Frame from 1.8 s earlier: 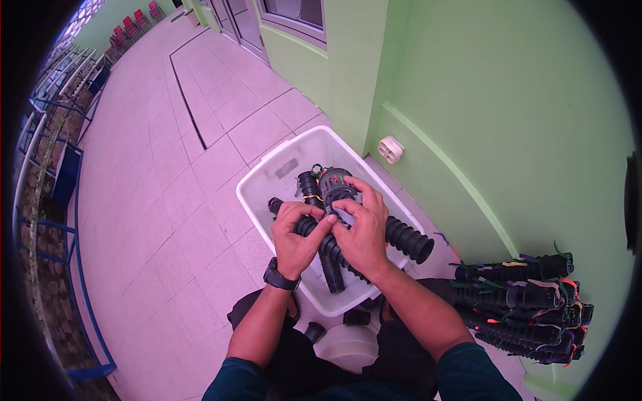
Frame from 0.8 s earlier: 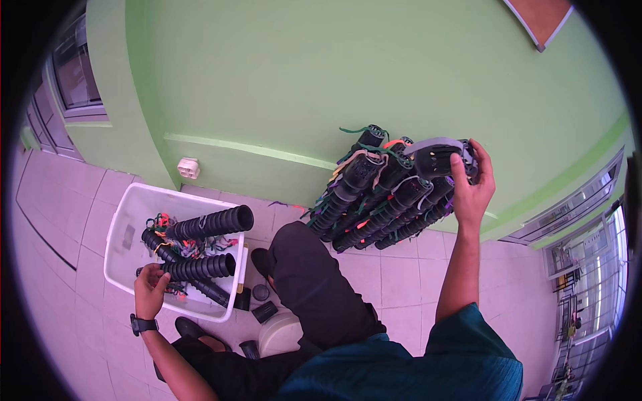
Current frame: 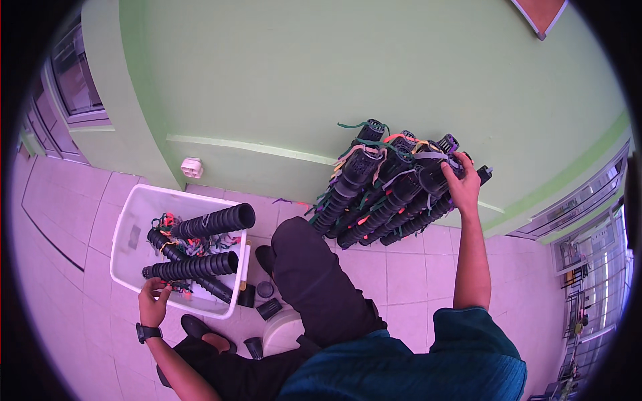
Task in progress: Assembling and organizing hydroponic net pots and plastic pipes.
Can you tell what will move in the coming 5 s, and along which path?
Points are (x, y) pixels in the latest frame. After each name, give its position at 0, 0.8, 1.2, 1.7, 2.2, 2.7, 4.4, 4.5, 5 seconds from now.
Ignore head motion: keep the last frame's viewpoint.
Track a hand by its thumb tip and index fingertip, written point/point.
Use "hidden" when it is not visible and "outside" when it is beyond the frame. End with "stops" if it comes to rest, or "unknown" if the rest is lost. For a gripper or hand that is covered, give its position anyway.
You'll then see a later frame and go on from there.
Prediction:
black net pot with grey wick: (437, 170) (453, 209) (425, 204) (431, 211) (418, 211) stops
black slotted net pot: (265, 290) (265, 290) (265, 290) (265, 290) (265, 290) (276, 290) (114, 290) (140, 298) (175, 294)
green fabric wick strip: hidden hidden hidden hidden hidden hidden (178, 252) (165, 237) (157, 248)
stack of net pots with wicks: (381, 213) (389, 229) (378, 227) (377, 239) (365, 232) stops
left hand: (167, 290)/(160, 280) (174, 285)/(166, 275) (176, 283)/(169, 273) (172, 283)/(164, 274) (164, 292)/(154, 285) (152, 300)/(143, 293) (96, 291)/(102, 291) (105, 276)/(114, 284) (155, 257)/(161, 258)
right hand: (446, 163)/(458, 153) (466, 211)/(471, 193) (429, 202)/(439, 183) (434, 207)/(445, 192) (362, 212)/(365, 193) (272, 310)/(268, 298) (177, 241)/(181, 242) (162, 227)/(170, 232) (146, 232)/(158, 244)

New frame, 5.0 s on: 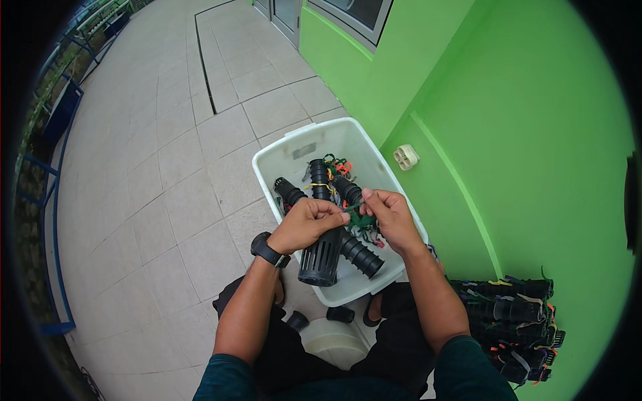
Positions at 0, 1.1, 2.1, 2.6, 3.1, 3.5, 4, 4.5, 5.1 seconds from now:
black slotted net pot: (321, 257) (312, 242) (337, 195) (330, 189) (339, 197) (339, 198) (336, 196) (328, 199) (331, 199)
green fabric wick strip: (358, 215) (374, 208) (367, 178) (379, 200) (387, 194) (386, 196) (375, 193) (369, 187) (369, 201)
left hand: (347, 218)/(348, 222) (334, 200)/(333, 207) (320, 173)/(333, 177) (319, 184)/(326, 174) (328, 195)/(336, 185) (332, 196)/(341, 185) (332, 202)/(341, 185) (317, 207)/(329, 184) (326, 194)/(332, 188)
right hand: (365, 192)/(362, 211) (413, 195)/(420, 180) (377, 184)/(371, 173) (383, 179)/(378, 174) (378, 189)/(378, 185) (379, 188)/(379, 182) (369, 191)/(372, 182) (364, 195)/(375, 173) (373, 199)/(370, 198)

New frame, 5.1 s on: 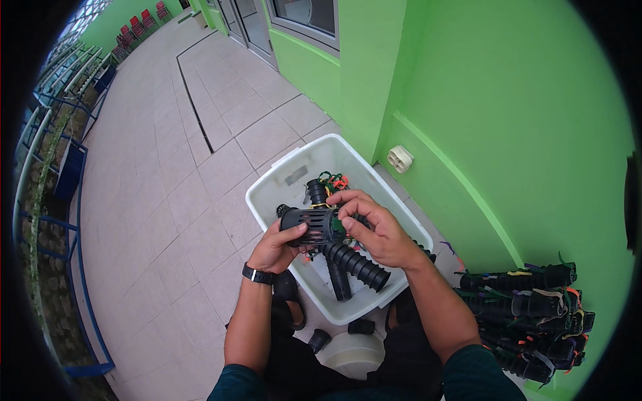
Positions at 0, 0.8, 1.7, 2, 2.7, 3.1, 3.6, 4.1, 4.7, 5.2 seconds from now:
black slotted net pot: (311, 227) (318, 233) (312, 229) (309, 225) (307, 226) (308, 225) (312, 225) (314, 217) (354, 189) (357, 207)
green fabric wick strip: (338, 227) (361, 210) (375, 220) (373, 218) (344, 229) (336, 227) (338, 223) (341, 227) (347, 206) (342, 210)
left hand: (303, 224)/(311, 215) (318, 229)/(316, 225) (308, 222)/(311, 218) (296, 220)/(307, 211) (294, 222)/(305, 210) (297, 223)/(306, 210) (302, 222)/(309, 211) (307, 219)/(308, 206) (336, 217)/(329, 214) (327, 210)/(324, 212)
right hand: (341, 225)/(341, 223) (371, 190)/(362, 190) (401, 180)/(395, 175) (393, 191)/(385, 179) (354, 222)/(346, 220) (338, 231)/(337, 226) (332, 230)/(324, 232) (328, 241)/(328, 231) (343, 221)/(345, 208) (349, 220)/(361, 197)

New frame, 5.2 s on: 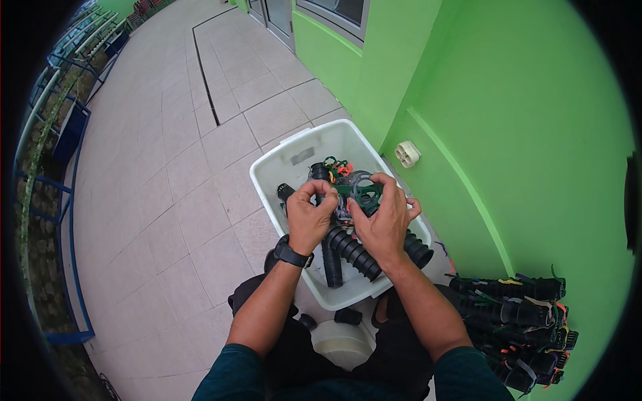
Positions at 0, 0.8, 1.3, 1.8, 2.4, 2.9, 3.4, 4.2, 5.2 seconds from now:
black net pot with grey wick: (521, 378) (521, 378) (538, 385) (522, 370) (525, 380) hidden hidden hidden hidden
black slotted net pot: (364, 192) (452, 259) (546, 390) (532, 375) (532, 383) stops
black slotted net pot: (348, 317) (348, 317) (348, 317) (348, 317) (345, 316) (354, 318) (349, 276) (215, 204) (241, 205)
green fabric wick strip: (353, 190) (471, 251) (548, 367) (530, 359) (535, 394) stops
stack of net pots with wicks: (493, 364) (493, 364) (491, 372) (480, 359) (495, 370) stops
left hand: (334, 191)/(330, 193) (285, 224)/(282, 208) (302, 228)/(302, 212) (278, 242)/(273, 225) (249, 231)/(248, 229) (255, 234)/(252, 225) (334, 310)/(334, 268) (180, 198)/(217, 188) (205, 193)/(240, 190)
right hand: (356, 204)/(370, 182) (454, 272)/(488, 239) (551, 387)/(558, 387) (536, 373)/(543, 369) (356, 328)/(351, 322) (349, 312)/(346, 304) (362, 302)/(360, 296) (345, 229)/(342, 224) (342, 215)/(341, 209)

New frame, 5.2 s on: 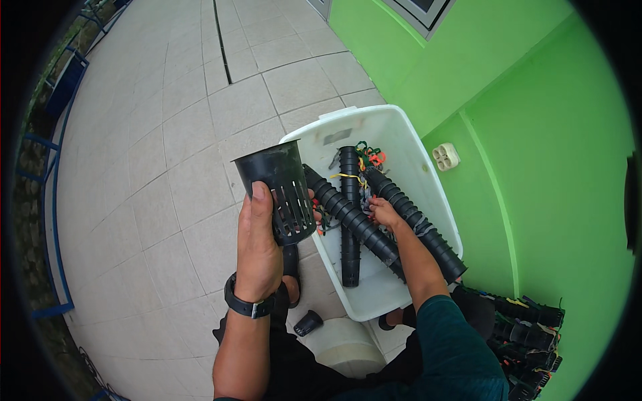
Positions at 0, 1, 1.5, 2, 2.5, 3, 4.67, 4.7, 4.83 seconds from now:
black slotted net pot: (278, 192) (405, 227) (384, 228) (369, 207) (368, 214) (366, 188) (381, 208) stops
grey fabric wick strip: (369, 206) (488, 211) (492, 217) (468, 213) (463, 222) (445, 216) (442, 220) (442, 219) (445, 223)
left hand: (247, 183)/(294, 178) (420, 221)/(442, 223) (408, 227)/(410, 229) (379, 193)/(397, 202) (380, 200)/(395, 212) (366, 180)/(389, 184) (400, 228)/(407, 205) stops
right hand: (369, 206)/(367, 198) (511, 247)/(502, 192) (531, 211)/(533, 184) (523, 205)/(522, 187) (524, 201)/(519, 187) (445, 216)/(444, 208) (445, 221)/(443, 219) (444, 223)/(443, 220) (447, 227)/(447, 225)

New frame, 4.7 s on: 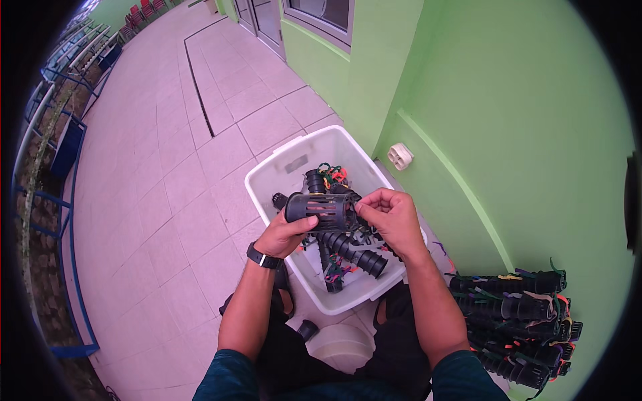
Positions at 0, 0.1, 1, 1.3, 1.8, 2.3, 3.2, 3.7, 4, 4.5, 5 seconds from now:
black slotted net pot: (319, 212) (320, 213) (325, 213) (328, 213) (329, 211) (327, 215) (317, 213) (318, 214) (331, 215) (322, 206) (321, 203)
grey fabric wick strip: (357, 207) (358, 209) (367, 202) (376, 206) (372, 203) (368, 205) (351, 211) (345, 219) (375, 203) (352, 208) (347, 206)
left hand: (313, 219)/(323, 202) (312, 219)/(322, 203) (315, 214)/(329, 198) (319, 218)/(331, 199) (324, 221)/(335, 201) (321, 226)/(332, 204) (305, 224)/(320, 199) (309, 216)/(321, 202) (331, 217)/(332, 209) (311, 206)/(319, 194) (310, 209)/(316, 191)
right hand: (359, 209)/(360, 207) (359, 211)/(362, 210) (364, 205)/(363, 191) (366, 206)/(366, 191) (366, 202)/(366, 188) (364, 207)/(364, 194) (359, 213)/(367, 193) (352, 222)/(353, 218) (383, 200)/(372, 192) (361, 211)/(355, 206) (344, 209)/(341, 208)

